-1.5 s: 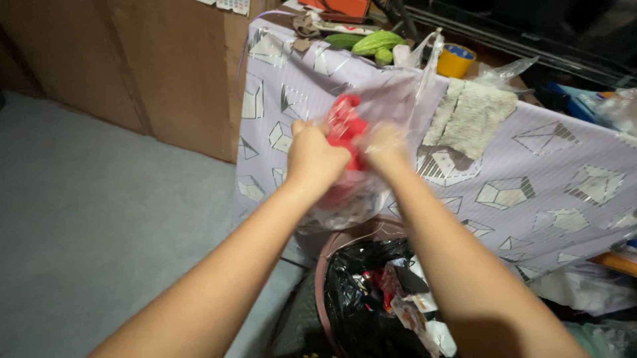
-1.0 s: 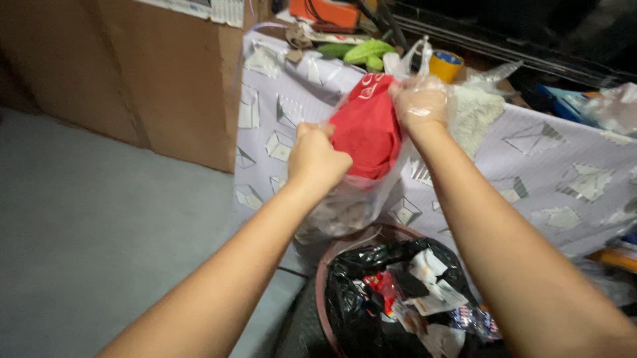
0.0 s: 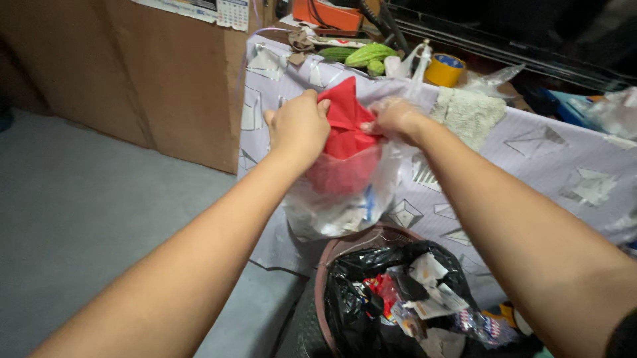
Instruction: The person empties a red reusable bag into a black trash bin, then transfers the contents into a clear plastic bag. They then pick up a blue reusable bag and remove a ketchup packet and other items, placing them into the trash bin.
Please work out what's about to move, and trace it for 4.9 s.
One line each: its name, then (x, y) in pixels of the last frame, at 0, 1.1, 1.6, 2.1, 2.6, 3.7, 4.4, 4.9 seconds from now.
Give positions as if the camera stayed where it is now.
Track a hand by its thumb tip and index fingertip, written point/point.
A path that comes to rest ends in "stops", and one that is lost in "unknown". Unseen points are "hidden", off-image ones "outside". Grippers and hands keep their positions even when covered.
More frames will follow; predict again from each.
red reusable bag: (345, 134) (364, 111) (356, 103) (363, 93) (366, 87) (387, 84) (377, 75) (370, 60)
large clear plastic bag of trash: (340, 199) (346, 190) (341, 189) (341, 189) (339, 187) (350, 189) (345, 183) (339, 183)
left hand: (325, 103)/(315, 107) (336, 81)/(329, 76) (325, 91)/(325, 87) (323, 155)/(305, 145) (293, 165)/(301, 160) (321, 148)/(322, 140) (309, 94)/(313, 91) (323, 90)/(318, 98)
right hand: (365, 124)/(365, 107) (417, 67)/(417, 60) (395, 61)/(415, 32) (406, 79)/(417, 82) (410, 60)/(413, 61) (421, 82)/(443, 30) (439, 61)/(448, 21) (346, 84)/(392, 65)

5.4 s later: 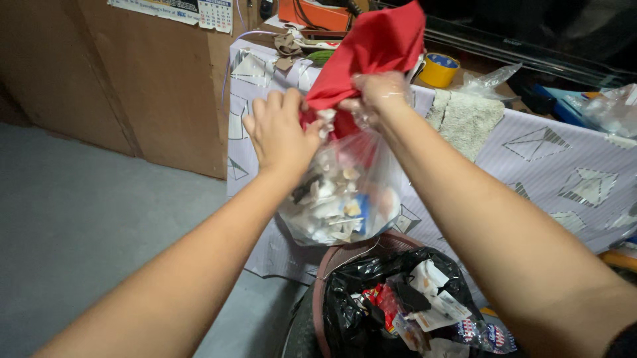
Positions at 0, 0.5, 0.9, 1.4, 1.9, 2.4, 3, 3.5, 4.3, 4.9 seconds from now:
red reusable bag: (370, 55) (348, 60) (306, 61) (288, 62) (302, 69) (251, 51) (217, 49) (174, 50) (336, 97) (286, 158)
large clear plastic bag of trash: (338, 194) (337, 198) (324, 197) (327, 196) (322, 197) (319, 190) (320, 187) (320, 190) (312, 234) (312, 234)
left hand: (315, 127)/(301, 112) (332, 121)/(315, 98) (298, 84)/(289, 85) (265, 54)/(255, 61) (286, 59)/(274, 66) (213, 25)/(204, 35) (133, 0)/outside (80, 17)/(84, 8) (274, 149)/(293, 191) (274, 136)/(281, 133)
right hand: (355, 72)/(357, 79) (344, 77)/(344, 87) (299, 136)/(316, 113) (335, 157)/(341, 159) (326, 147)/(333, 134) (329, 147)/(322, 133) (327, 150)/(321, 150) (302, 131)/(309, 126) (330, 101)/(332, 97) (310, 180)/(309, 156)

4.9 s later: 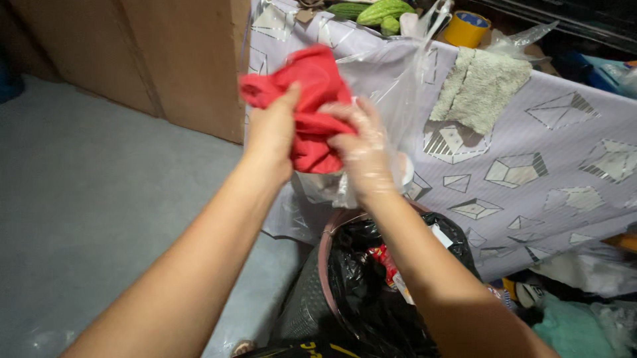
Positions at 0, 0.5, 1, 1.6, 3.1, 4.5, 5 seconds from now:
red reusable bag: (311, 104) (382, 68) (401, 119) (397, 127) stops
large clear plastic bag of trash: (333, 184) (343, 149) (344, 129) (341, 126) hidden hidden hidden
left hand: (299, 83)/(305, 83) (344, 94)/(317, 68) (313, 92)/(302, 62) (321, 102)/(315, 77) outside unknown
right hand: (331, 134)/(332, 108) (398, 84)/(396, 72) (398, 93)/(391, 92) (379, 73)/(375, 62) outside unknown

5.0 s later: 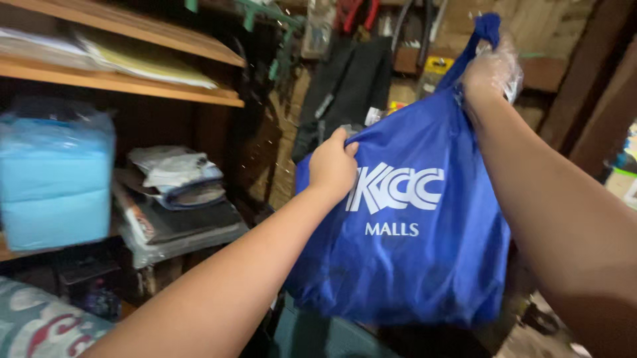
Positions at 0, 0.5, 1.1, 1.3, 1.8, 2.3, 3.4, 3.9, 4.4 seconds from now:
blue KCC Malls bag: (398, 214) (361, 280) outside outside outside outside outside outside outside
red and yellow ketchup packet: (396, 107) (347, 165) outside outside hidden hidden outside outside outside
small clear plastic wrapper: (324, 162) (275, 215) outside outside hidden hidden outside outside outside
left hand: (355, 144)/(346, 145) (312, 250)/(298, 248) outside outside unknown
right hand: (488, 46)/(498, 32) (425, 81)/(430, 67) (272, 196)/(260, 179) (192, 267)/(179, 247) outside outside outside outside outside

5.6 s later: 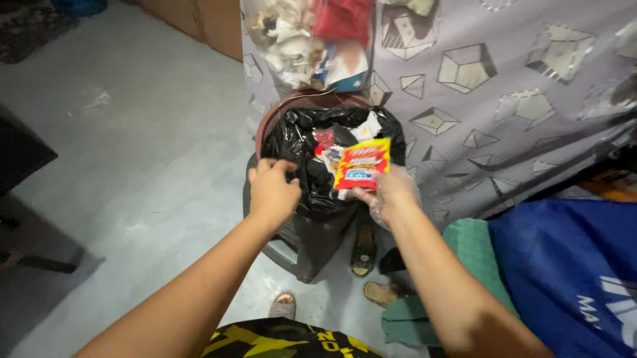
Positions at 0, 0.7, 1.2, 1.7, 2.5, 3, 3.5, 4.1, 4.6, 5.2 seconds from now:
blue KCC Malls bag: (572, 273) (572, 273) (572, 273) (572, 273) (572, 273) (572, 273) (591, 322) (557, 275) stops
red and yellow ketchup packet: (361, 165) (320, 138) (310, 116) (291, 132) stops
small clear plastic wrapper: hidden hidden hidden hidden hidden hidden outside outside (360, 158) (339, 111)
black bin liner: (328, 159) (310, 142) (298, 135) (295, 135) (304, 136) (304, 128) (304, 128) (304, 128) (304, 128) (298, 142)
blue, red and white patterned wrapper: (385, 158) (385, 158) (385, 158) (370, 178) (308, 155) (309, 142) stops
left hand: (295, 182)/(293, 169) (277, 147)/(274, 147) (244, 119)/(242, 130) (233, 98)/(232, 108) (268, 154)/(255, 143) (437, 148)/(437, 112) outside (544, 240)/(551, 210) (304, 209)/(308, 172) (270, 179)/(274, 176)
right hand: (374, 173)/(371, 165) (330, 156)/(345, 135) (314, 149)/(338, 120) (329, 148)/(329, 139) (318, 175)/(314, 172) (494, 153)/(489, 152) outside outside (376, 160)/(372, 162) (298, 162)/(304, 144)

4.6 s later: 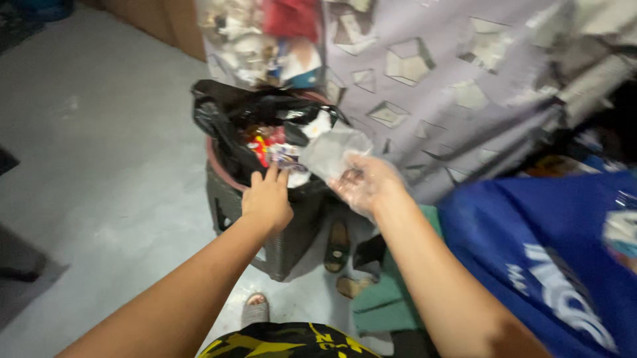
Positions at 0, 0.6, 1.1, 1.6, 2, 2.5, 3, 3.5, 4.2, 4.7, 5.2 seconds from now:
blue KCC Malls bag: (547, 259) (547, 259) (547, 259) (567, 272) (604, 266) (468, 195) (468, 195) (468, 195) (468, 195) outside outside
small clear plastic wrapper: (335, 154) (314, 110) (314, 110) (314, 110) (314, 110) (314, 110) (314, 110) (314, 110) (314, 110) hidden hidden
plastic bottle with blue label: hidden hidden hidden (633, 244) outside (476, 114) (289, 154) hidden hidden hidden hidden
black bin liner: (269, 137) (278, 145) (284, 127) (284, 127) (284, 127) (284, 127) (299, 148) (310, 147) (310, 133) stops
left hand: (282, 206)/(285, 169) (249, 179)/(254, 176) (431, 167)/(444, 157) (582, 240)/(608, 229) (596, 237)/(629, 222) (401, 153)/(408, 140) (275, 139)/(258, 129) (274, 135)/(271, 126) (374, 139)/(378, 118) (624, 283)/outside (578, 290)/(615, 280)
right hand: (351, 156)/(348, 158) (276, 161)/(282, 144) (493, 153)/(495, 149) (607, 248)/(592, 230) outside (525, 105)/(546, 102) (303, 155)/(306, 144) (285, 159)/(288, 152) (385, 137)/(381, 131) outside outside

